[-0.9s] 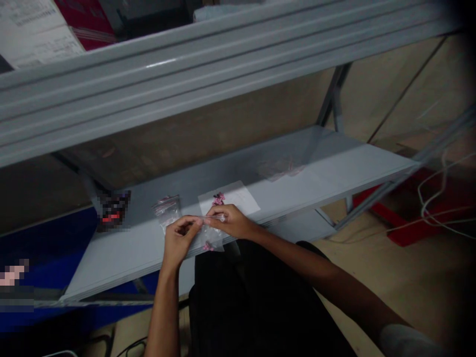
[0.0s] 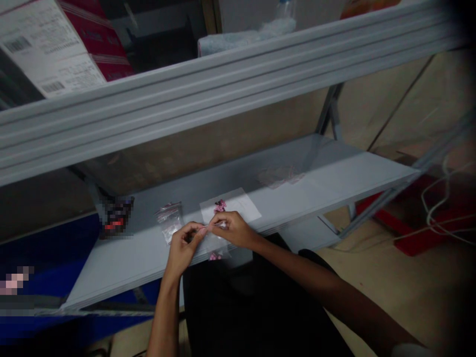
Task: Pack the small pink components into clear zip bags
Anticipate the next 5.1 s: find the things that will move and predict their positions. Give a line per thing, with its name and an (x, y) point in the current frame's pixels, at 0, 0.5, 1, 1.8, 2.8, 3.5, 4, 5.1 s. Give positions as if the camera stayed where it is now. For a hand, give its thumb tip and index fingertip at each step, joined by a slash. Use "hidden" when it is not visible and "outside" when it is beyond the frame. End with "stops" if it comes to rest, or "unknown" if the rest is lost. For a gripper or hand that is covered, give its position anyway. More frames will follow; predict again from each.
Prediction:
clear zip bag: (213, 245) (209, 243) (205, 248) (201, 244) (168, 228) stops
clear zip bag: hidden hidden hidden hidden hidden (208, 239) (198, 236) (200, 236)
left hand: (206, 232)/(206, 233) (204, 230)/(202, 232) (204, 231)/(203, 233) (195, 229)/(195, 231) (173, 226)/(147, 217) (219, 240)/(215, 230) (198, 226)/(199, 222) (198, 227)/(201, 219)
right hand: (209, 230)/(210, 233) (209, 229)/(211, 231) (207, 232)/(209, 234) (208, 228)/(209, 236) (276, 184)/(271, 184) (221, 233)/(214, 235) (222, 218)/(217, 219) (227, 205)/(220, 204)

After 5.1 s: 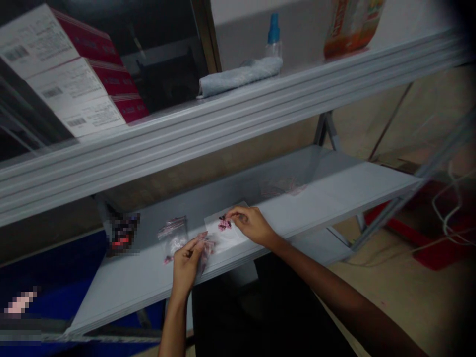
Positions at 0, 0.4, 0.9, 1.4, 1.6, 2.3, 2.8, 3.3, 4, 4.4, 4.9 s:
clear zip bag: (206, 251) (208, 248) (218, 258) (213, 251) (218, 251) (212, 249) (217, 255) (218, 255) (214, 249) stops
left hand: (204, 241)/(207, 234) (207, 243)/(208, 235) (218, 247)/(219, 236) (212, 243)/(213, 236) (216, 247)/(217, 237) (206, 241)/(204, 237) (213, 244)/(213, 238) (217, 244)/(218, 237) (208, 240)/(214, 236) (212, 242)/(215, 238) (212, 242)/(215, 238)
right hand: (232, 218)/(225, 218) (230, 228)/(229, 228) (219, 240)/(218, 243) (227, 228)/(226, 231) (221, 234)/(220, 233) (225, 234)/(222, 234) (226, 231)/(225, 232) (226, 230)/(226, 231) (227, 228)/(225, 227) (227, 229)/(225, 230) (226, 230)/(225, 234)

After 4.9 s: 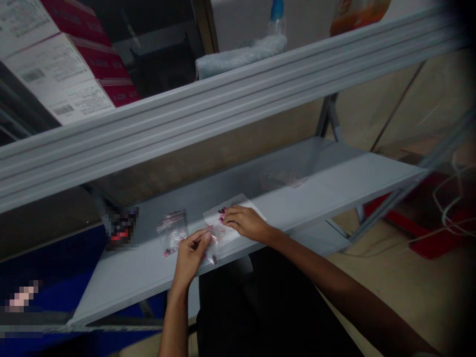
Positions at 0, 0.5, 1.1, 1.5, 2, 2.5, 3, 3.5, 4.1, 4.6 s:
clear zip bag: (215, 244) (215, 245) (209, 251) (213, 251) (215, 252) (209, 248) (207, 251) (211, 256) stops
left hand: (211, 235)/(214, 232) (212, 237)/(215, 232) (206, 236)/(204, 225) (209, 238)/(208, 227) (211, 240)/(209, 227) (210, 237)/(208, 227) (202, 234)/(203, 232) (209, 239)/(208, 241) stops
right hand: (225, 224)/(224, 227) (220, 224)/(213, 211) (224, 225)/(220, 227) (224, 224)/(222, 225) (221, 225)/(216, 224) (213, 237)/(208, 218) (214, 230)/(216, 232) (212, 237)/(215, 239) stops

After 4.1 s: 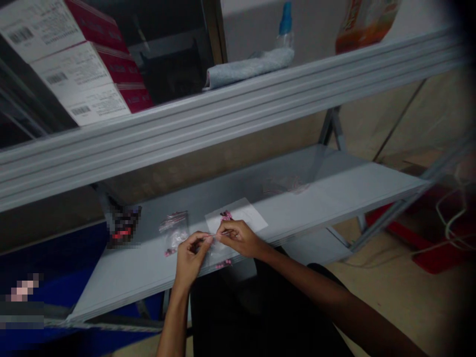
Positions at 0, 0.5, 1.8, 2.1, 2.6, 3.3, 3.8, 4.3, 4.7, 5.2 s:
clear zip bag: (219, 252) (217, 254) (169, 241) stops
clear zip bag: hidden hidden hidden (237, 206) (200, 245) (211, 249) (205, 244) (212, 248) (212, 253) (203, 241)
left hand: (212, 239)/(211, 239) (211, 239)/(211, 241) (154, 237)/(149, 231) (195, 240)/(190, 225) (196, 235)/(198, 230) (211, 242)/(214, 235) (202, 236)/(207, 230) (207, 238)/(210, 232) (213, 241)/(216, 232) (202, 237)/(201, 226)
right hand: (216, 237)/(219, 242) (216, 239)/(218, 243) (278, 193)/(270, 188) (249, 211)/(243, 208) (232, 217)/(227, 218) (219, 234)/(219, 234) (225, 223)/(222, 223) (225, 224)/(220, 226) (216, 243)/(213, 244) (234, 216)/(231, 218)

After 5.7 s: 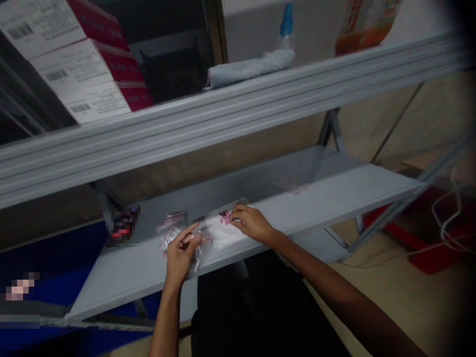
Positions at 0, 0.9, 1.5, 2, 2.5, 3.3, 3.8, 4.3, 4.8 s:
clear zip bag: (199, 248) (201, 241) (210, 249) (205, 246) (213, 252) (210, 250) (211, 251) (216, 231) (212, 251)
left hand: (200, 235)/(198, 223) (201, 234)/(198, 225) (212, 242)/(210, 231) (206, 236)/(204, 226) (214, 243)/(213, 230) (210, 242)/(209, 231) (213, 245)/(212, 232) (207, 239)/(204, 232) (206, 238)/(206, 238)
right hand: (232, 221)/(229, 222) (230, 224)/(226, 225) (221, 227)/(217, 224) (228, 223)/(225, 222) (219, 235)/(216, 235) (230, 221)/(225, 219) (214, 238)/(211, 240) (223, 221)/(222, 224) (217, 239)/(212, 229)

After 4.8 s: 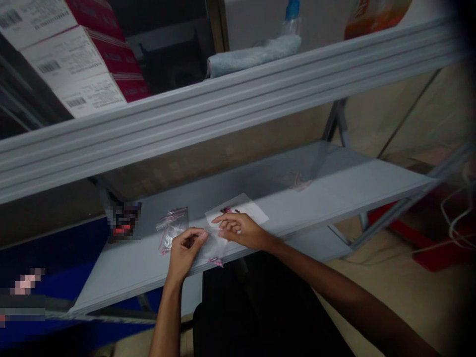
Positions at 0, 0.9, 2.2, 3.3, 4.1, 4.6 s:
clear zip bag: (213, 248) (214, 248) (218, 249) (178, 239) (169, 236) (169, 236)
clear zip bag: hidden hidden hidden (288, 175) (208, 237) (214, 242)
left hand: (207, 235)/(207, 235) (206, 233)/(206, 234) (208, 237)/(207, 239) (164, 234)/(163, 233) (211, 241)/(206, 226) (212, 236)/(208, 223)
right hand: (218, 236)/(212, 226) (214, 233)/(215, 235) (216, 231)/(219, 237) (287, 176)/(298, 162) (220, 237)/(213, 233) (241, 206)/(238, 208)

